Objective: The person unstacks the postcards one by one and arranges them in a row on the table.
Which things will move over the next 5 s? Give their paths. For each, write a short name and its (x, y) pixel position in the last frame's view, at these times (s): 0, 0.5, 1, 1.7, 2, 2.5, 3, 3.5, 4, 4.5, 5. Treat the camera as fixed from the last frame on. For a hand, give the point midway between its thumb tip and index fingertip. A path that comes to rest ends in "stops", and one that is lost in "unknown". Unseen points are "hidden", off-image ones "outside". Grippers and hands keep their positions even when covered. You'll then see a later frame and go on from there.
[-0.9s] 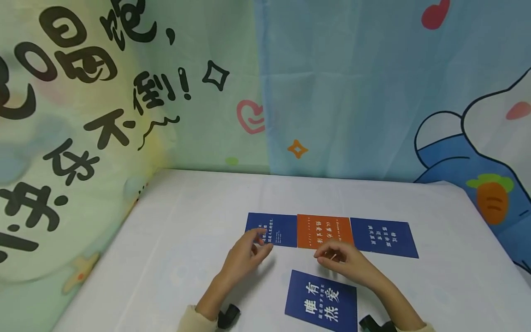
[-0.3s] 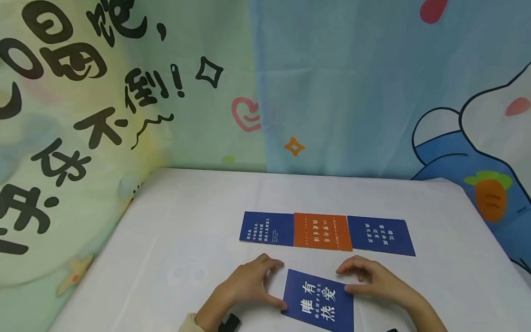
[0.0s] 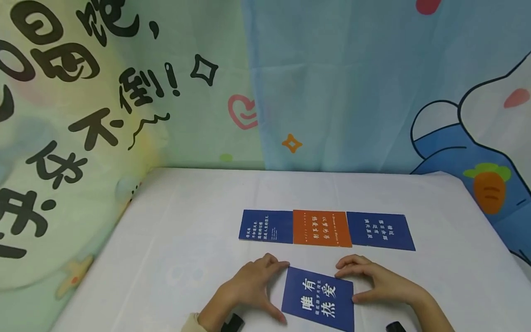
blue postcard with large white characters 唯有热爱: (319, 299) (318, 298) (318, 300) (316, 298) (316, 296) (317, 299) (317, 284) (316, 276) (310, 268) (299, 254) (284, 247)
left hand: (297, 285) (300, 283) (300, 283) (299, 283) (297, 282) (299, 277) (298, 272) (299, 263) (295, 256) (283, 247) (269, 241)
right hand: (350, 284) (351, 286) (351, 288) (352, 284) (353, 282) (352, 280) (353, 269) (353, 263) (349, 257) (340, 242) (325, 233)

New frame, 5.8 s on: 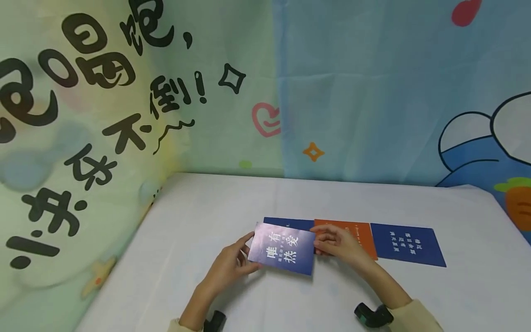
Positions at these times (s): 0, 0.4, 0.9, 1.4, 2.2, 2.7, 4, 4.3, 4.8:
blue postcard with large white characters 唯有热爱: (282, 248) (272, 241) (263, 235) (255, 233) (245, 227) (239, 225) (238, 230) stops
left hand: (270, 246) (261, 240) (252, 235) (245, 234) (236, 229) (230, 229) (228, 234) stops
right hand: (321, 234) (314, 228) (302, 219) (292, 215) (283, 211) (276, 210) (273, 217) stops

